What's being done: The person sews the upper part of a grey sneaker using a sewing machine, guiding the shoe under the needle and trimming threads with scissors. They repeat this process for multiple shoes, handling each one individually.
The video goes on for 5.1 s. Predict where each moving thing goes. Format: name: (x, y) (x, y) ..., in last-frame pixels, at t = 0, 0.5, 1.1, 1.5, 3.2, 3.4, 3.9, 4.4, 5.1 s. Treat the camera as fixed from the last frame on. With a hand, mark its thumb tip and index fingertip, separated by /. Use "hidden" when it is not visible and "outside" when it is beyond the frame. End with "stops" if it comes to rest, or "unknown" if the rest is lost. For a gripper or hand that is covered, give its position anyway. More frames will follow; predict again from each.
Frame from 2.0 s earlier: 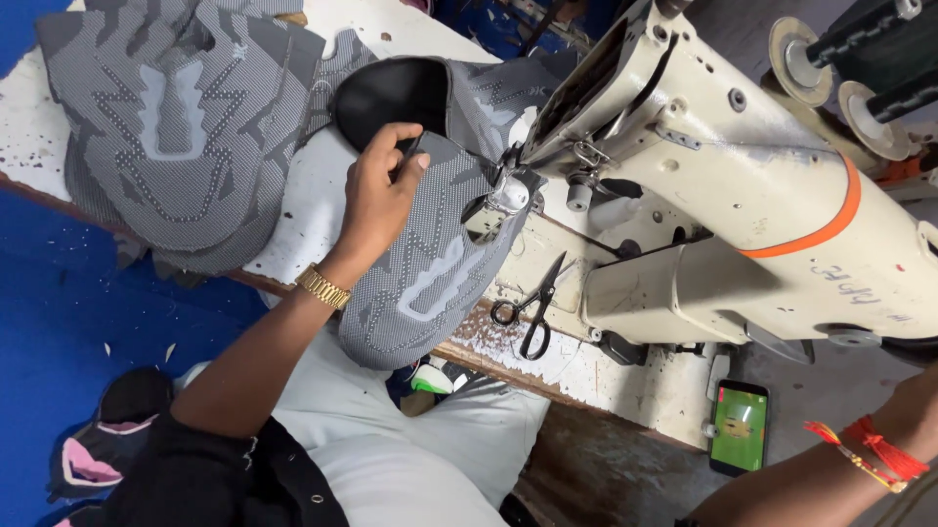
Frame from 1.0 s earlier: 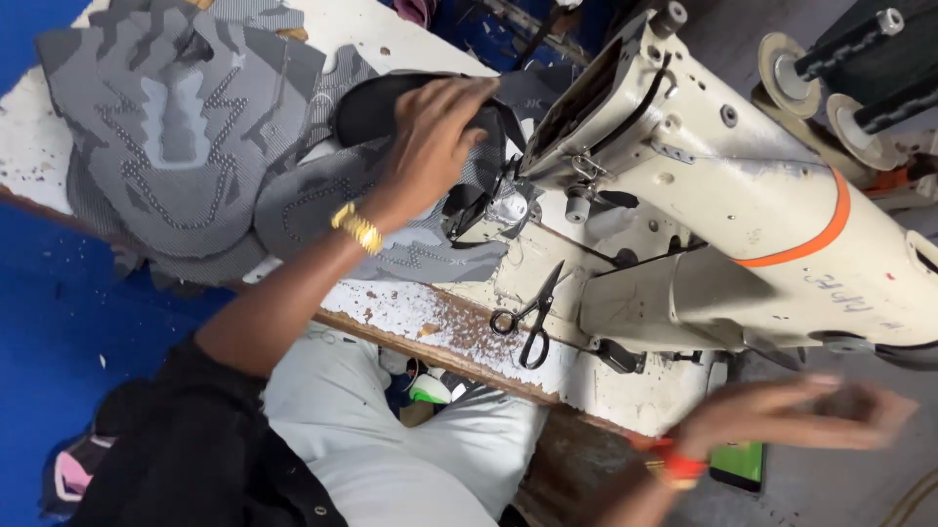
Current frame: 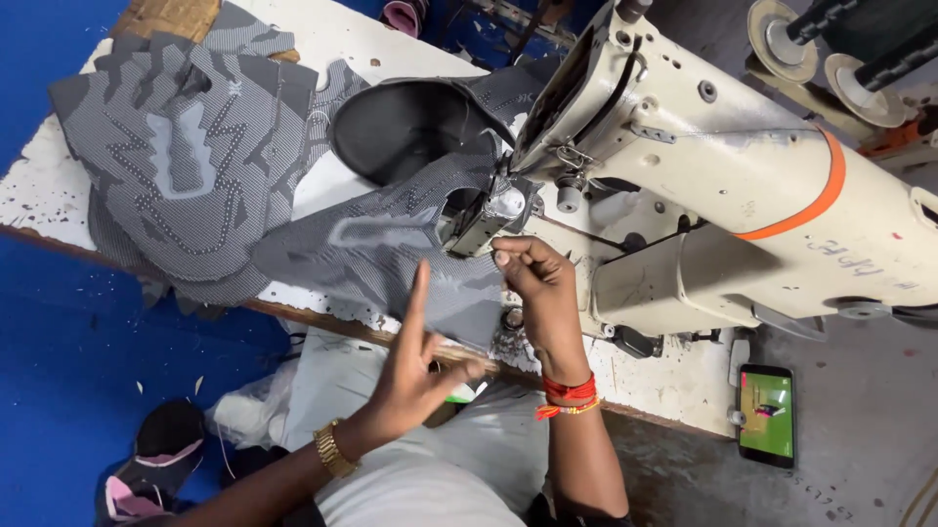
grey knit sneaker upper: (388, 242) (395, 169) (427, 137) (417, 135) (411, 134) (402, 138) (410, 176) (381, 187) (385, 148)
left hand: (475, 357)/(427, 264) (457, 196)/(447, 166) (464, 170)/(458, 143) (461, 161)/(463, 135) (448, 152)/(438, 131) (445, 154)/(435, 132) (435, 219)/(442, 188) (443, 249)/(435, 206) (436, 195)/(443, 156)
right hand: (500, 259)/(495, 246) (494, 221)/(495, 215) (487, 216)/(488, 207) (481, 208)/(479, 204) (925, 321)/(913, 302) (863, 332)/(841, 319) (503, 260)/(503, 240) (479, 247)/(479, 231) (460, 225)/(474, 203)

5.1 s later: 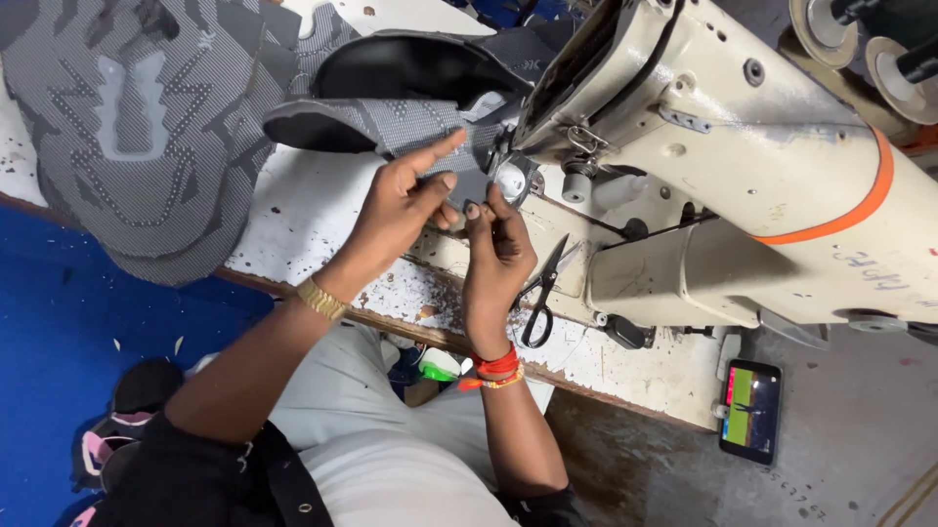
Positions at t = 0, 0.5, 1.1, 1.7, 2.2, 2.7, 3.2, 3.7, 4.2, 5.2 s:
grey knit sneaker upper: (403, 135) (391, 120) (405, 119) (430, 110) (458, 92) (450, 87) stops
grey knit sneaker upper: (132, 120) (132, 120) (132, 120) (132, 120) (132, 120) (91, 170) (79, 62) outside (382, 285) (400, 325)
stack of grey sneaker uppers: (144, 132) (144, 132) (144, 132) (144, 132) (144, 132) (131, 153) (122, 51) (108, 79) stops
left hand: (455, 180)/(463, 134) (459, 152)/(459, 104) (480, 153)/(464, 90) (501, 158)/(481, 97) (458, 177)/(457, 139) (251, 205)/(155, 152) (200, 116)/(138, 60) (119, 197)/(107, 183) (338, 332)/(356, 302) (479, 262)/(487, 241)
right hand: (479, 212)/(495, 187) (711, 304)/(758, 288) (774, 329)/(827, 315) unknown

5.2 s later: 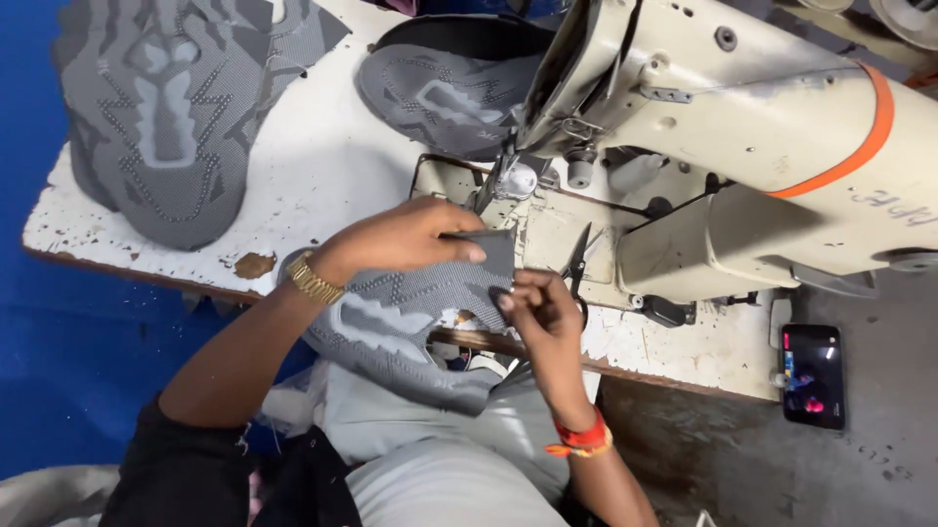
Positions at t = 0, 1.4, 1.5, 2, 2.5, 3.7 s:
grey knit sneaker upper: (403, 315) (386, 235) (387, 237) (386, 226) (406, 170) (413, 144)
left hand: (482, 259)/(489, 239) (471, 171)/(475, 160) (471, 166)/(476, 153) (467, 142)/(469, 133) (509, 126)/(510, 113) (519, 106)/(522, 96)
right hand: (513, 300)/(519, 274) (476, 243)/(493, 210) (477, 238)/(492, 208) (490, 217)/(488, 206) (488, 211)/(488, 197) outside

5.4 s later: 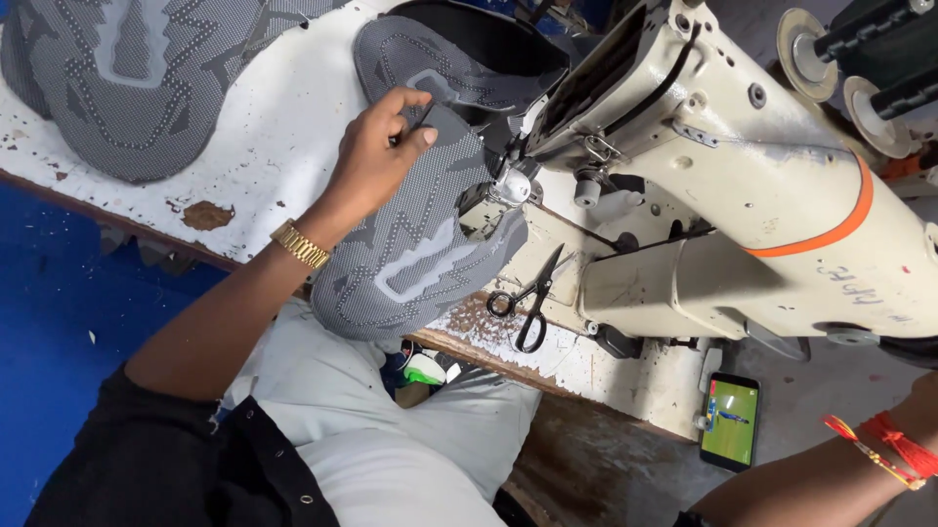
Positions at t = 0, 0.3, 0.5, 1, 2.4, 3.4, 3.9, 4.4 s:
grey knit sneaker upper: (418, 234) (426, 225) (420, 222) (420, 222) (442, 120) (458, 94) (438, 100) (438, 102)
left hand: (431, 137)/(426, 102) (455, 223)/(447, 209) (492, 371)/(496, 335) (454, 342)/(446, 289) (445, 156)/(442, 95) (457, 122)/(472, 63) (448, 122)/(455, 64) (444, 128)/(437, 70)

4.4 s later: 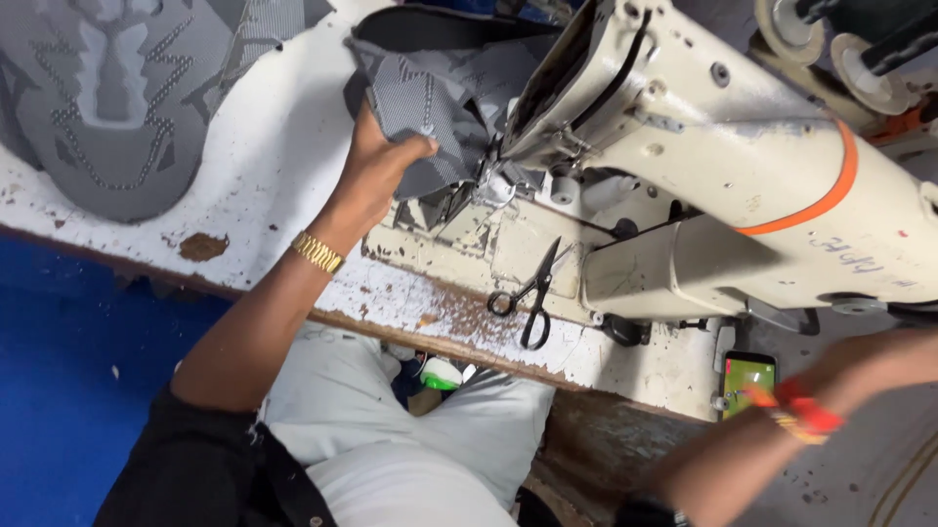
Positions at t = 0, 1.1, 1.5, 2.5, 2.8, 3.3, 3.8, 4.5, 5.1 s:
grey knit sneaker upper: (418, 117) (385, 200) (378, 170) (350, 186) (353, 172) (380, 138) (391, 134) stops
grey knit sneaker upper: (111, 88) (111, 88) (111, 88) (111, 88) (111, 88) (111, 88) (123, 76) (101, 71) (315, 344)
left hand: (427, 142)/(414, 85) (432, 231)/(432, 222) (431, 190)/(430, 181) (438, 168)/(446, 174) (446, 164)/(453, 170) (453, 140)/(453, 189) (181, 135)/(66, 101) (91, 113)/(1, 114) (231, 368)/(242, 310)
right hand: outside (473, 244)/(477, 224) (459, 229)/(471, 207) (705, 341)/(748, 329) (817, 355)/(859, 351) (891, 391)/(919, 367) unknown

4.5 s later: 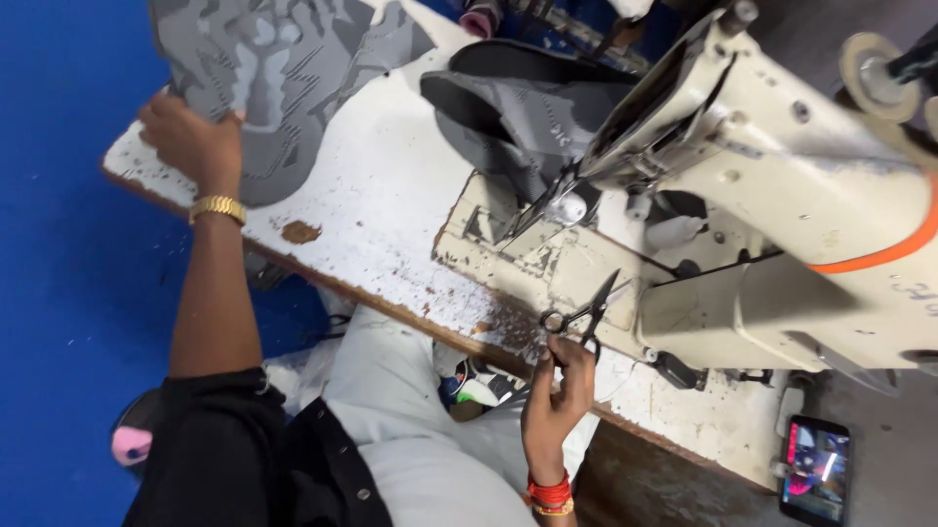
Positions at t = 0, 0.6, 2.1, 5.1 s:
grey knit sneaker upper: (256, 81) (398, 321) (429, 247) (448, 260)
left hand: (244, 111)/(183, 103) (329, 326)/(344, 280) (522, 210)/(523, 199) (489, 173)/(495, 141)
right hand: (552, 356)/(555, 341) (507, 307)/(522, 272) (502, 269)/(522, 250) outside

